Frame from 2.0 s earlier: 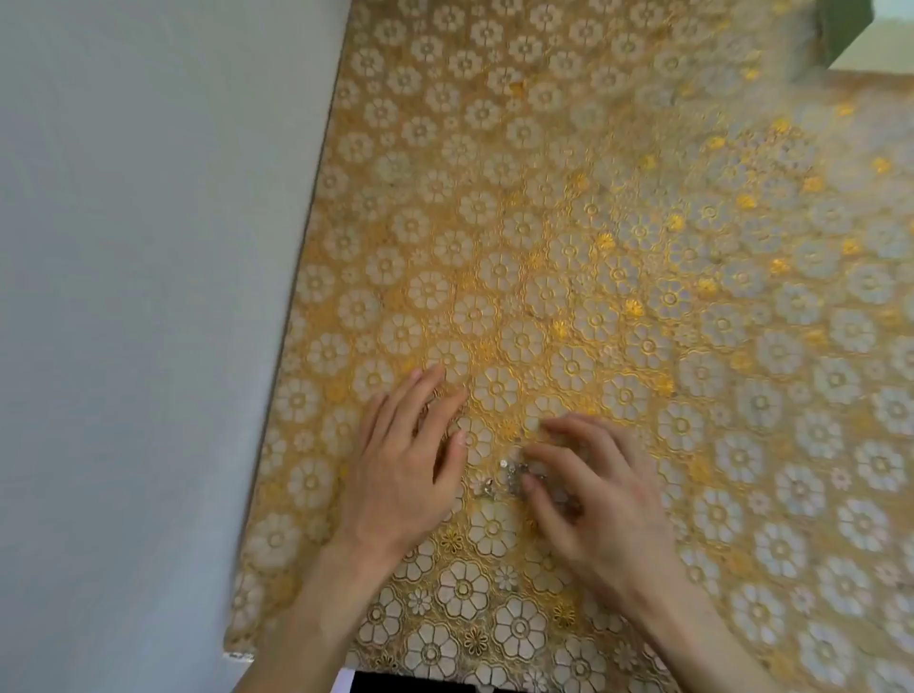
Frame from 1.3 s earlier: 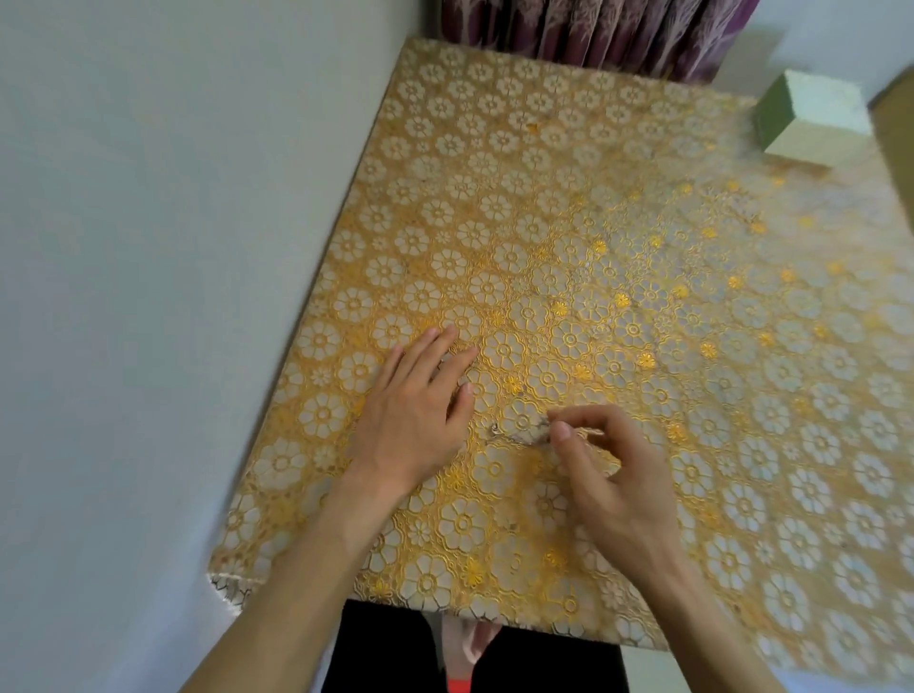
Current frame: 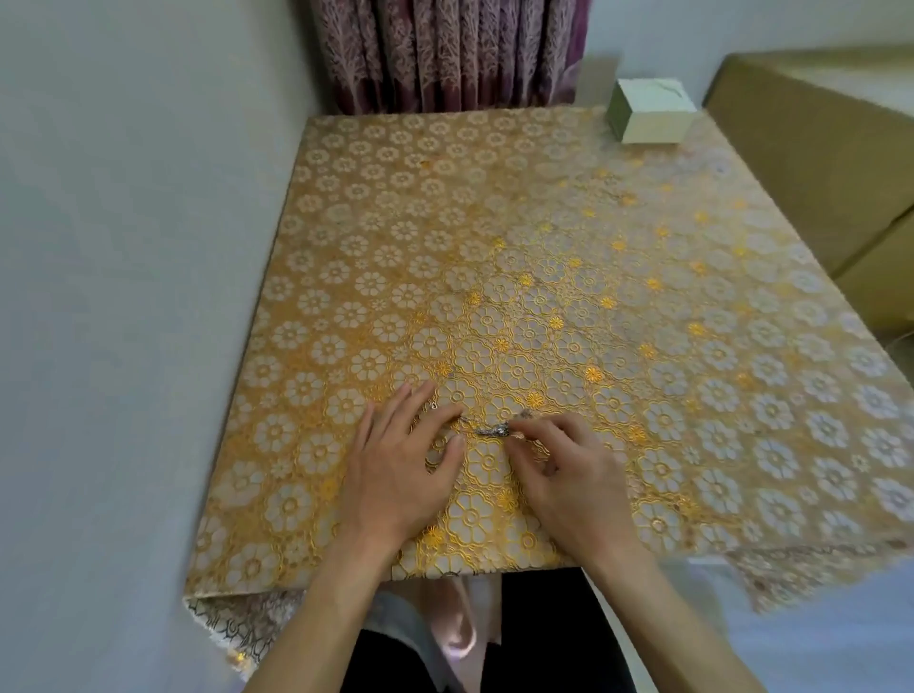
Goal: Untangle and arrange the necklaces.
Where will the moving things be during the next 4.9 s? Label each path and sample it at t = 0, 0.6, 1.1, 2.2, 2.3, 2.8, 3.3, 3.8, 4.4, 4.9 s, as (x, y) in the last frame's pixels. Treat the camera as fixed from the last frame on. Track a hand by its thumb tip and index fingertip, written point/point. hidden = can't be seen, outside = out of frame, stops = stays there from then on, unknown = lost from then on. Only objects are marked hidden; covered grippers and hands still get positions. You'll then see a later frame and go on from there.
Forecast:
tangled silver necklace: (497, 430) (484, 436) (502, 454) (496, 471) (492, 472) (498, 475) (492, 473) (501, 466) (506, 460) (504, 459)
left hand: (461, 434)/(461, 401) (456, 443)/(458, 395) (499, 468)/(494, 439) (481, 471)/(478, 463) (482, 471)/(479, 464) (479, 466)/(476, 461) (481, 465)/(477, 461) (478, 463)/(476, 462) (476, 465)/(471, 462) (462, 458)/(458, 459)
right hand: (508, 442)/(509, 424) (497, 437)/(497, 434) (518, 465)/(519, 456) (509, 462)/(500, 447) (500, 460)/(492, 449) (516, 473)/(523, 473) (500, 465)/(505, 463) (515, 458)/(518, 462) (524, 448)/(528, 462) (530, 437)/(535, 450)

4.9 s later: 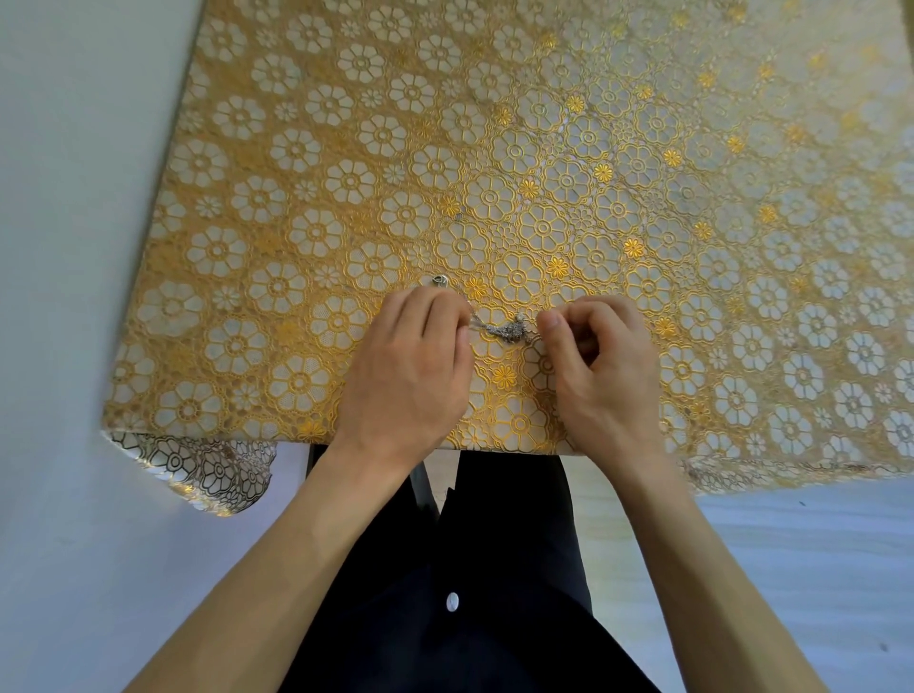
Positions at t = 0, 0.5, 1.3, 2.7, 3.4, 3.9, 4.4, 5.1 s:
left hand: (460, 323)/(454, 324) (457, 329)/(470, 318) (506, 335)/(509, 324) (500, 317)/(499, 327) (499, 314)/(494, 329) (497, 314)/(492, 332) (489, 310)/(492, 328) (488, 308)/(490, 329)
right hand: (547, 311)/(549, 327) (525, 335)/(532, 328) (531, 332)/(533, 328) (533, 331)/(531, 320) (536, 328)/(531, 338) (554, 316)/(544, 333) (566, 314)/(556, 324) (527, 338)/(529, 334)

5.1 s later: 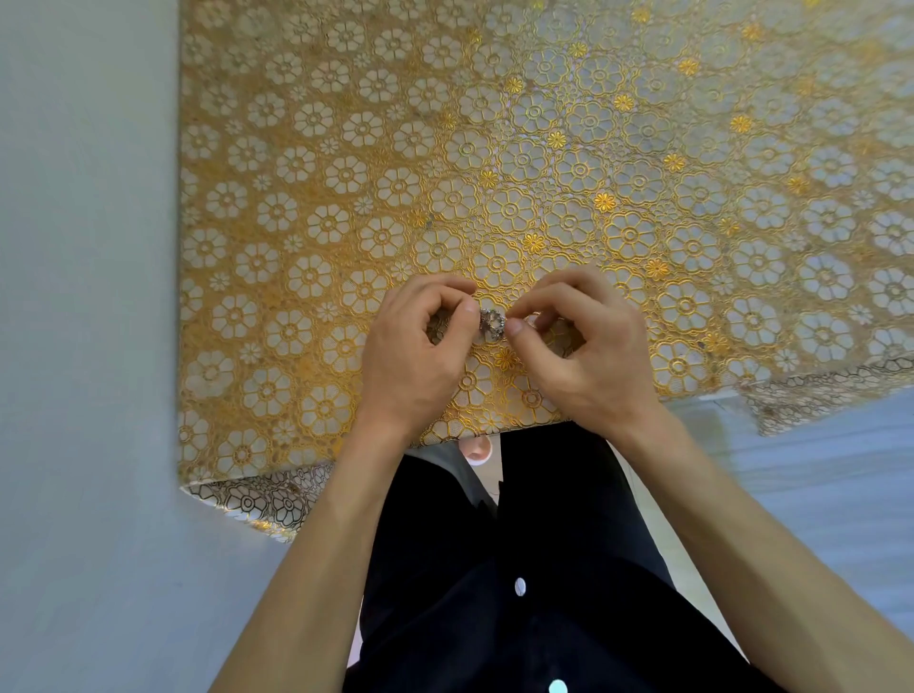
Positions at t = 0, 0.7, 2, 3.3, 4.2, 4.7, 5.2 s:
left hand: (469, 299)/(477, 317) (494, 320)/(492, 317) (484, 305)/(486, 314) (486, 306)/(488, 306) (472, 299)/(474, 299) (464, 294)/(469, 293) (471, 296)/(475, 294)
right hand: (513, 317)/(514, 312) (510, 309)/(511, 308) (516, 306)/(512, 300) (518, 306)/(520, 310) (542, 289)/(542, 295) (562, 281)/(561, 283) (541, 291)/(537, 265)

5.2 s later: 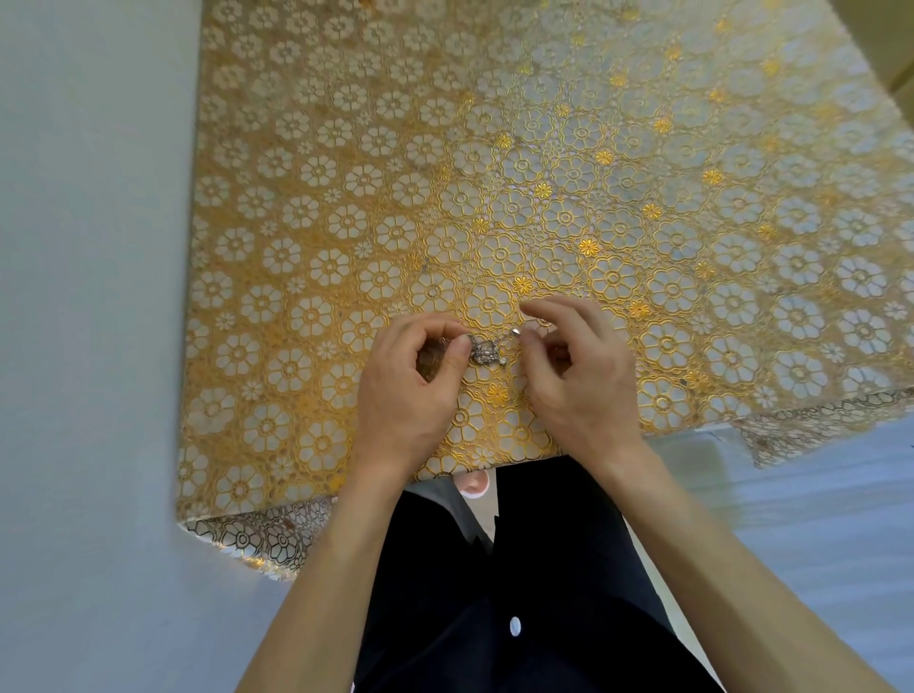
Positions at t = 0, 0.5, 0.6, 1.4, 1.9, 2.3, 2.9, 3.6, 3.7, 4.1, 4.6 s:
left hand: (463, 336)/(466, 334) (450, 334)/(449, 329) (449, 336)/(451, 327) (476, 348)/(475, 346) (467, 337)/(466, 340) (472, 335)/(471, 345) (467, 337)/(466, 341) (469, 330)/(460, 326) (466, 329)/(458, 325) (458, 327)/(451, 327) (455, 330)/(447, 331)
right hand: (530, 330)/(525, 307) (486, 358)/(488, 350) (492, 352)/(496, 348) (512, 332)/(510, 340) (513, 335)/(514, 341) (512, 336)/(512, 337) (486, 359)/(489, 345) (511, 335)/(508, 337) (512, 334)/(509, 336) (516, 331)/(513, 329) (523, 326)/(519, 323)

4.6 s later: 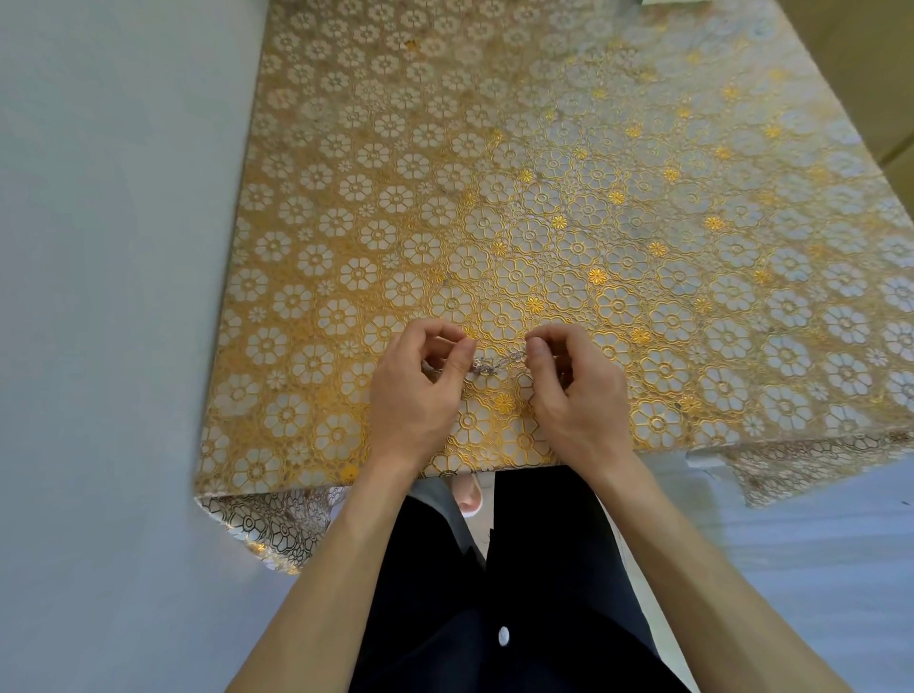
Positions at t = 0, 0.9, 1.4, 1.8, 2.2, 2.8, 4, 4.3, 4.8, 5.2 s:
tangled silver necklace: (483, 369) (481, 373) (484, 368) (487, 371) (485, 368) (487, 362) (495, 363) (501, 368) (497, 366) (492, 362)
left hand: (472, 338)/(464, 339) (456, 354)/(455, 349) (476, 370)/(474, 355) (481, 369)/(478, 360) (463, 359)/(461, 353) (445, 352)/(448, 350) (480, 354)/(476, 337) (493, 361)/(489, 353) (485, 359)/(480, 355) (472, 349)/(473, 348)
right hand: (534, 341)/(530, 338) (531, 345)/(536, 328) (491, 365)/(498, 361) (496, 365)/(503, 363) (506, 361)/(510, 361) (516, 353)/(519, 355) stops

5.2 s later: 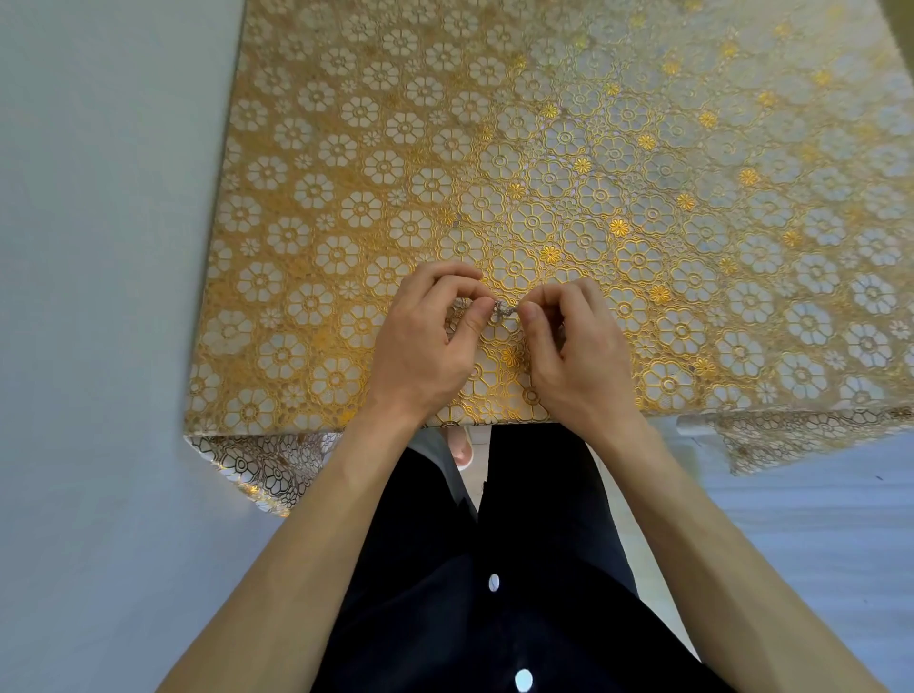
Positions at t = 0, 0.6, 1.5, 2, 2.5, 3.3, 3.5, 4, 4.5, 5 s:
left hand: (484, 297)/(483, 295) (466, 287)/(469, 296) (467, 289)/(470, 298) (484, 297)/(480, 303) (492, 301)/(486, 307) (482, 305)/(486, 297) (498, 315)/(499, 304) (489, 299)/(487, 300) (457, 281)/(462, 285) (429, 275)/(438, 277)
right hand: (529, 304)/(530, 307) (533, 301)/(535, 304) (534, 302)/(533, 287) (505, 314)/(508, 305) (508, 314)/(511, 311) (520, 308)/(521, 308) (528, 306)/(527, 307) (532, 301)/(533, 303) (537, 302)/(536, 304) (531, 307)/(532, 309)

